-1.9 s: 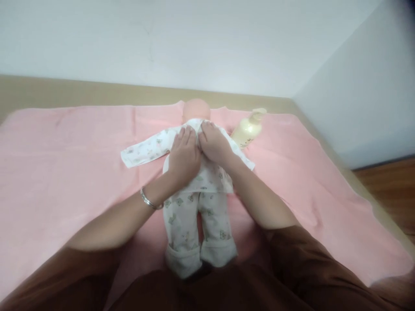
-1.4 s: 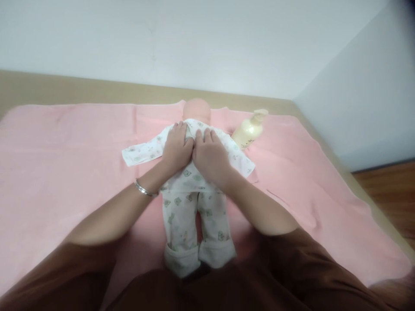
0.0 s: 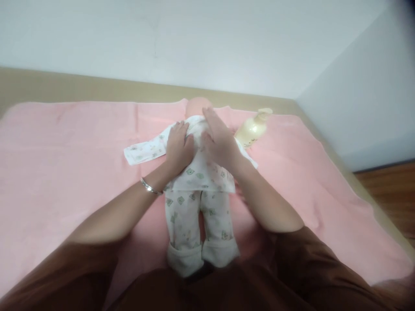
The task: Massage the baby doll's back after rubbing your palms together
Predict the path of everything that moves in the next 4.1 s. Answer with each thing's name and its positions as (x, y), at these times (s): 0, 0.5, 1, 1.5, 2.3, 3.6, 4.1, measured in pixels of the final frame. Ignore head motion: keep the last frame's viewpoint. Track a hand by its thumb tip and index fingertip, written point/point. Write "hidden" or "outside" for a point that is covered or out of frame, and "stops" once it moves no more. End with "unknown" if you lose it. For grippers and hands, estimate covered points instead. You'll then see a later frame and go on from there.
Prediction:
left hand: (189, 136)/(189, 125) (189, 136)/(190, 125) (189, 136)/(188, 125) (189, 136)/(190, 126) (188, 136)/(188, 125) (232, 83)/(246, 97) (229, 97)/(255, 96)
right hand: (208, 133)/(200, 111) (203, 136)/(200, 118) (203, 136)/(197, 120) (199, 136)/(196, 125) (201, 136)/(197, 123) (238, 101)/(248, 83) (240, 106)/(245, 100)

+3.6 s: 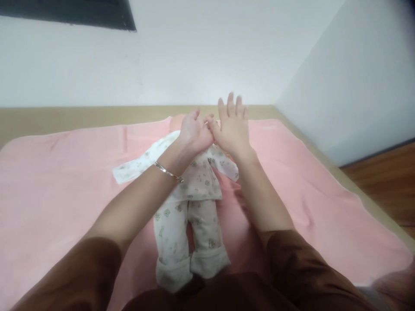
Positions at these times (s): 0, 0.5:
left hand: (201, 103)/(218, 112) (203, 114)/(225, 111)
right hand: (210, 117)/(218, 100) (214, 120)/(220, 113)

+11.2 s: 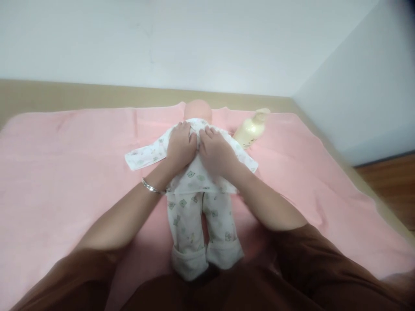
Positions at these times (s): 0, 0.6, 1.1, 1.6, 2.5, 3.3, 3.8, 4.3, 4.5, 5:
left hand: (192, 134)/(192, 126) (192, 133)/(191, 131) (195, 138)/(196, 132) (192, 136)/(189, 126) (192, 134)/(189, 126) (192, 135)/(192, 133) (192, 134)/(192, 133) (196, 138)/(195, 134) (190, 132)/(191, 130) (198, 142)/(190, 137)
right hand: (202, 142)/(201, 130) (203, 142)/(203, 136) (205, 136)/(204, 139) (202, 136)/(204, 132) (202, 138)/(202, 138) (199, 139)/(201, 142) (200, 136)/(202, 125) (205, 134)/(208, 135) (201, 140)/(207, 142) (201, 134)/(205, 133)

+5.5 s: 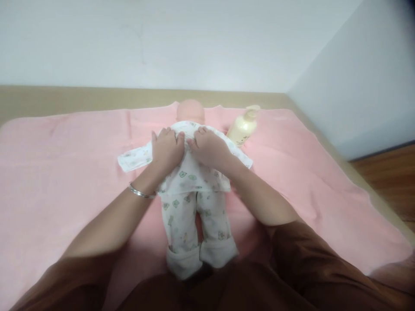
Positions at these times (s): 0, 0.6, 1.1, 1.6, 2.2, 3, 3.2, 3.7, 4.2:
left hand: (181, 133)/(181, 139) (185, 135)/(184, 138) (189, 140)/(190, 128) (180, 138)/(183, 128) (183, 139)/(185, 128) (185, 137)/(185, 126) (191, 137)/(190, 124) (219, 96)/(230, 94) (229, 87)/(239, 103)
right hand: (190, 138)/(194, 139) (193, 136)/(198, 138) (196, 128)/(193, 124) (189, 141)/(180, 132) (193, 137)/(185, 130) (191, 137)/(184, 129) (202, 124)/(192, 115) (255, 84)/(248, 68) (234, 95)/(229, 109)

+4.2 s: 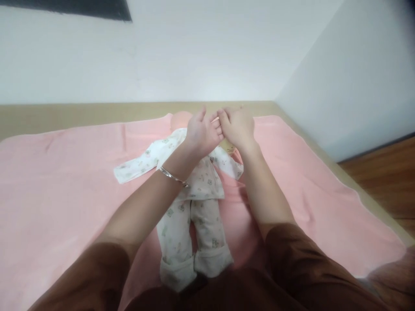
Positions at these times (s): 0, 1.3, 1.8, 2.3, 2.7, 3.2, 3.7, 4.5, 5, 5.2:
right hand: (220, 109)/(218, 120) (122, 196)/(113, 149) (152, 220)/(138, 127) (183, 150)/(167, 143) (182, 150)/(176, 139) (180, 158)/(174, 144) (181, 156)/(178, 142) (189, 144)/(191, 130) (182, 155)/(185, 140) (190, 145)/(189, 134)

